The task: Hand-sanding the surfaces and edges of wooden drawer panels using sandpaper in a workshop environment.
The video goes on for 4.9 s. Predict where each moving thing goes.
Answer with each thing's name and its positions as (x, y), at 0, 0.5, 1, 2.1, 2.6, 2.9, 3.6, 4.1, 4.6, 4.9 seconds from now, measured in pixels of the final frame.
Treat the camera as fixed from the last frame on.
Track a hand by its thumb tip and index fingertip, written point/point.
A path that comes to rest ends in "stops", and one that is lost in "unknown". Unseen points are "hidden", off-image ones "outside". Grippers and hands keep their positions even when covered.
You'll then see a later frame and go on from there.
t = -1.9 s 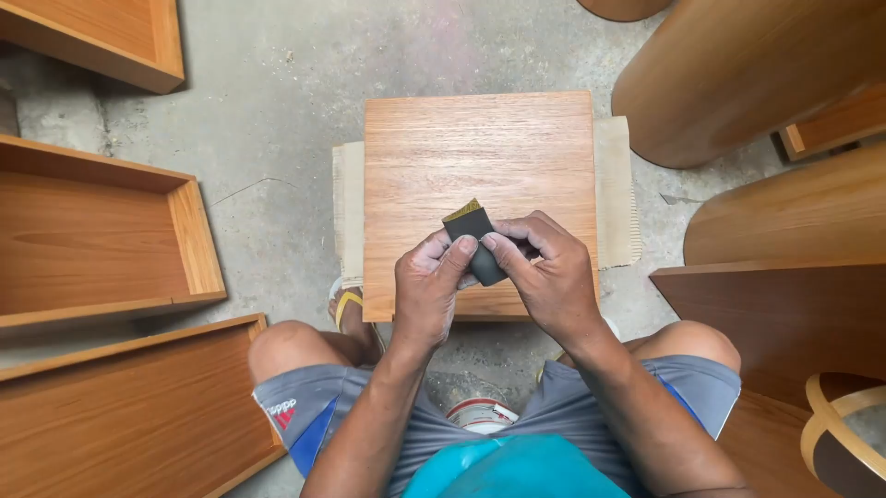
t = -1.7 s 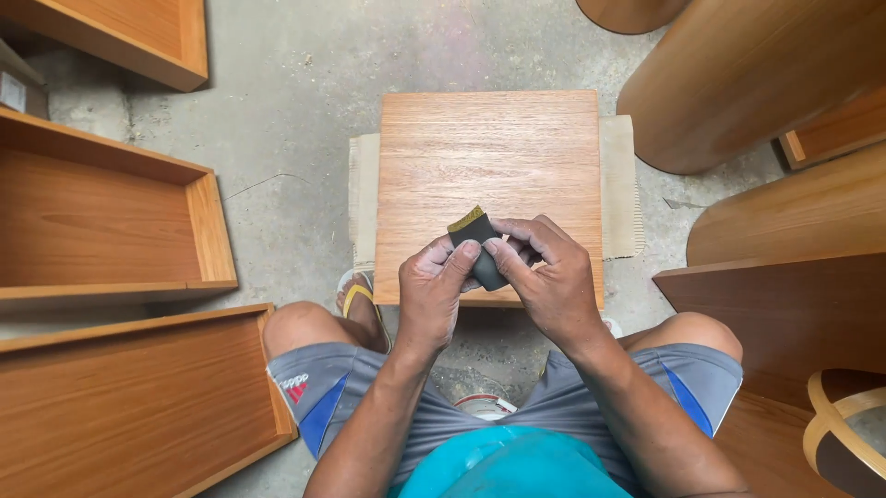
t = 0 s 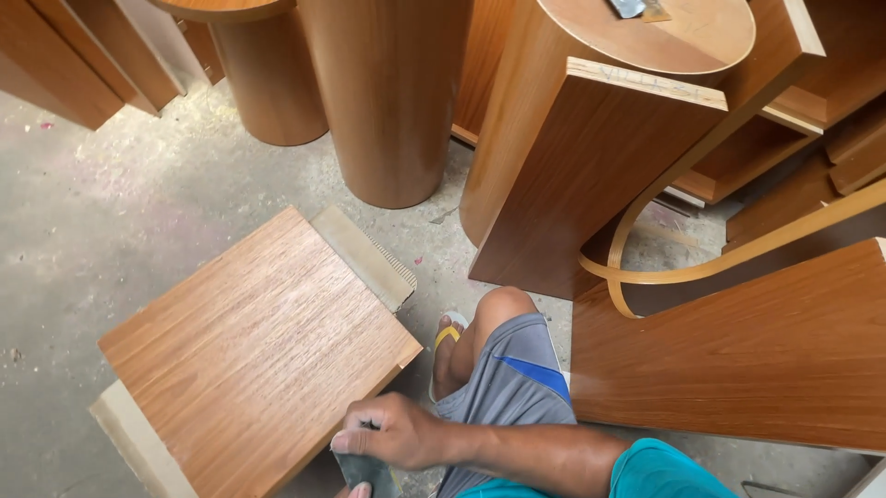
folded dark sandpaper: (363, 470) (370, 473) outside (358, 489) outside (360, 492) (402, 333) (386, 262) (324, 299) (380, 249)
square wooden panel: (257, 357) (257, 357) (257, 357) (257, 357) (257, 357) (257, 357) (257, 357) (268, 342) (235, 355) (258, 360)
beige cardboard sheet: (365, 257) (365, 257) (365, 257) (365, 257) (365, 257) (365, 257) (365, 257) (343, 244) (292, 258) (335, 265)
right hand: (336, 441)/(360, 446) (345, 447)/(348, 446) (369, 491)/(338, 489) (374, 476)/(376, 487) outside (373, 470)/(371, 473) (403, 330)/(399, 329) (385, 254)/(393, 250) (327, 304)/(317, 276) (383, 255)/(386, 257)

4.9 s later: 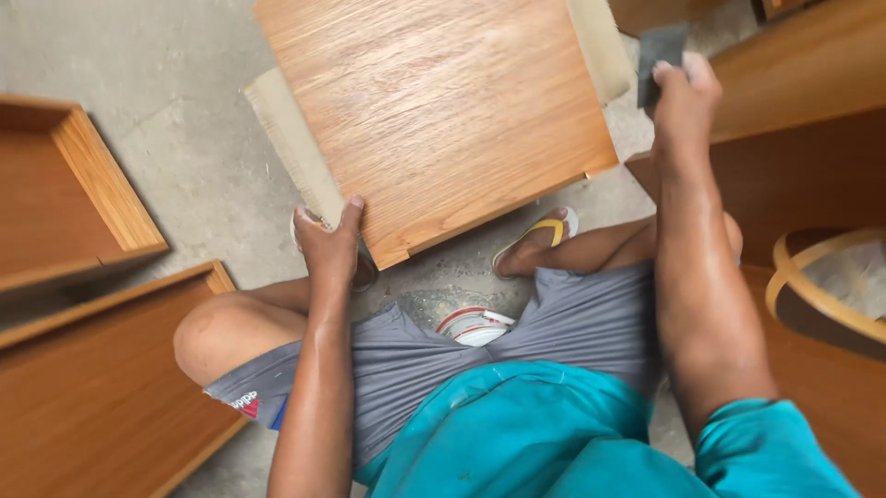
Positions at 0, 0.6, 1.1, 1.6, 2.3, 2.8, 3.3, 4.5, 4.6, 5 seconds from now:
folded dark sandpaper: (659, 62) (629, 65) (663, 156) (660, 131) (709, 121) (734, 153) (673, 192) (470, 243) (469, 243) (504, 228)
square wooden panel: (436, 104) (485, 104) (485, 76) (486, 39) (497, 84) (512, 87) (435, 115) (425, 76) (424, 99) (434, 94)
beige cardboard sheet: (602, 44) (619, 12) outside (601, 26) (641, 86) (641, 86) (641, 86) (641, 86) (641, 86) outside
left hand: (355, 200)/(322, 209) (347, 175)/(315, 203) (328, 178)/(292, 200) (352, 157)/(338, 172) (484, 177)/(443, 109) (462, 175)/(504, 124) (465, 155)/(506, 101) outside outside (301, 61)/(279, 84)
right hand: (653, 73)/(658, 78) (638, 79)/(621, 77) (655, 162)/(657, 145) (666, 149)/(670, 128) (708, 130)/(727, 118) (739, 151)/(754, 142) (710, 178)/(697, 190) (470, 208)/(467, 210) (472, 204)/(471, 208) (503, 174)/(499, 179)

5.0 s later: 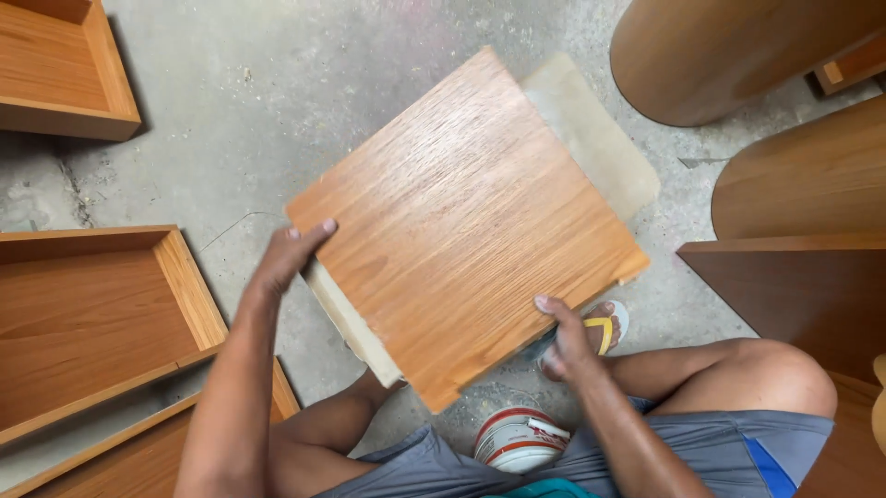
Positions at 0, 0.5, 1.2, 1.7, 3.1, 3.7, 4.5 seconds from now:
folded dark sandpaper: (544, 349) (612, 215) hidden hidden (552, 400) (529, 495) (450, 281)
square wooden panel: (468, 228) (473, 250) (489, 240) (496, 245) (485, 264) (485, 264) (474, 240)
beige cardboard sheet: (592, 138) (430, 103) (408, 112) (410, 121) (398, 110) stops
left hand: (346, 221)/(327, 236) (421, 376)/(427, 371) (401, 304)/(383, 306) (400, 297)/(392, 303) (572, 466)/(557, 433) outside/(512, 495) (386, 328)/(353, 322)
right hand: (540, 296)/(537, 294) (565, 199)/(564, 205) (592, 163)/(601, 173) (590, 171)/(603, 188) (585, 332)/(525, 333) (530, 451)/(495, 380) (449, 287)/(436, 252)

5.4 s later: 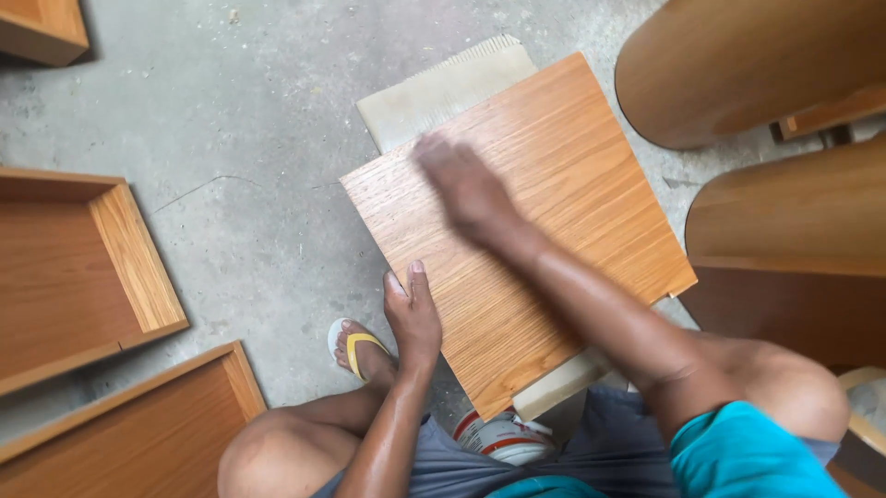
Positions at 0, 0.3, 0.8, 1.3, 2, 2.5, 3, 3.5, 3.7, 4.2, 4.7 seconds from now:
folded dark sandpaper: (426, 147) (477, 126) (546, 63) (504, 105) (352, 180) (412, 159) (460, 141) (370, 184) (368, 164) (378, 198) (436, 140)
square wooden panel: (518, 232) (523, 233) (518, 229) (520, 234) (536, 245) (526, 258) (538, 234) stops
left hand: (414, 263)/(415, 284) (418, 263)/(418, 278) (430, 257)/(404, 251) (429, 259)/(403, 251) (422, 269)/(375, 248) (436, 275)/(365, 240) (454, 266)/(385, 229) (447, 270)/(392, 236) (448, 281)/(423, 256) (446, 273)/(412, 246) (459, 262)/(394, 229)
right hand: (454, 145)/(448, 122) (495, 158)/(477, 123) (543, 104)/(529, 79) (518, 134)/(507, 104) (370, 223)/(366, 178) (427, 206)/(415, 165) (440, 202)/(440, 154) (376, 255)/(371, 199) (364, 230)/(365, 181) (375, 250)/(368, 199) (430, 187)/(444, 133)

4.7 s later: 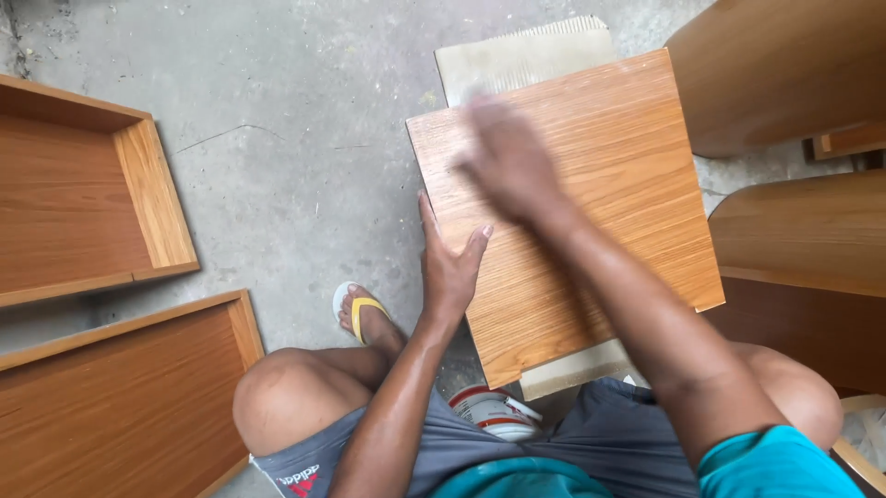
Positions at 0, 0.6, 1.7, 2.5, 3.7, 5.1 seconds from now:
folded dark sandpaper: (478, 102) (646, 65) (694, 95) (625, 125) (702, 126) (422, 165)
left hand: (488, 225)/(426, 188) (493, 229)/(426, 197) (502, 226)/(432, 188) (501, 236)/(431, 196) (501, 278)/(481, 259) (492, 281)/(477, 275)
right hand: (466, 149)/(485, 98) (588, 80)/(621, 62) (630, 86)/(658, 65) (556, 170)/(593, 134) (646, 155)/(677, 131) (426, 236)/(419, 185)

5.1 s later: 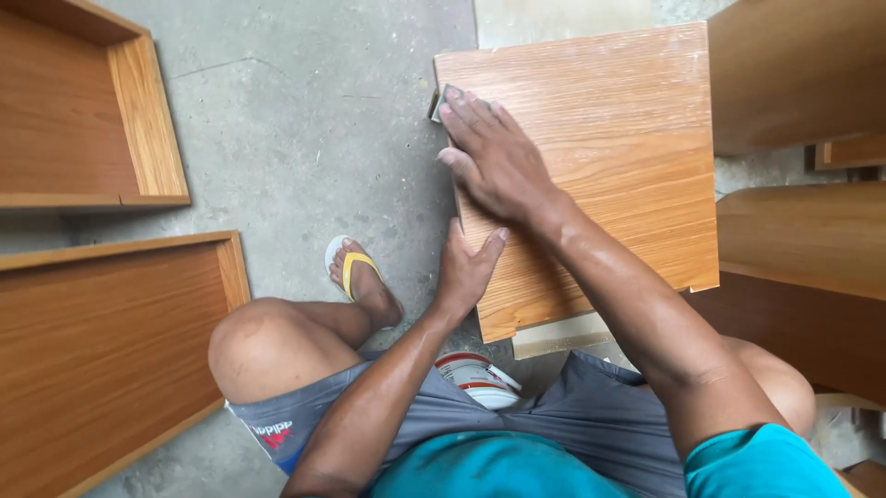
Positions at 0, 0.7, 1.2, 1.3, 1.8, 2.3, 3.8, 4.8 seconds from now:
folded dark sandpaper: (448, 101) (734, 88) (718, 50) (635, 140) (515, 209) (650, 145) (735, 184) (529, 255)
square wooden panel: (581, 177) (599, 181) (594, 178) (587, 177) (591, 186) (577, 178) (600, 172) (585, 174)
left hand: (501, 235)/(485, 229) (518, 231)/(496, 206) (520, 229)/(495, 204) (516, 240)/(492, 215) (515, 296)/(499, 283) (517, 299)/(496, 288) (522, 296)/(502, 281) (523, 306)/(498, 291)
right hand: (443, 176)/(442, 124) (694, 103)/(716, 79) (663, 87)/(697, 57) (581, 186)/(613, 147) (512, 252)/(527, 201) (613, 190)/(622, 156) (661, 203)/(692, 189) (521, 316)/(512, 270)

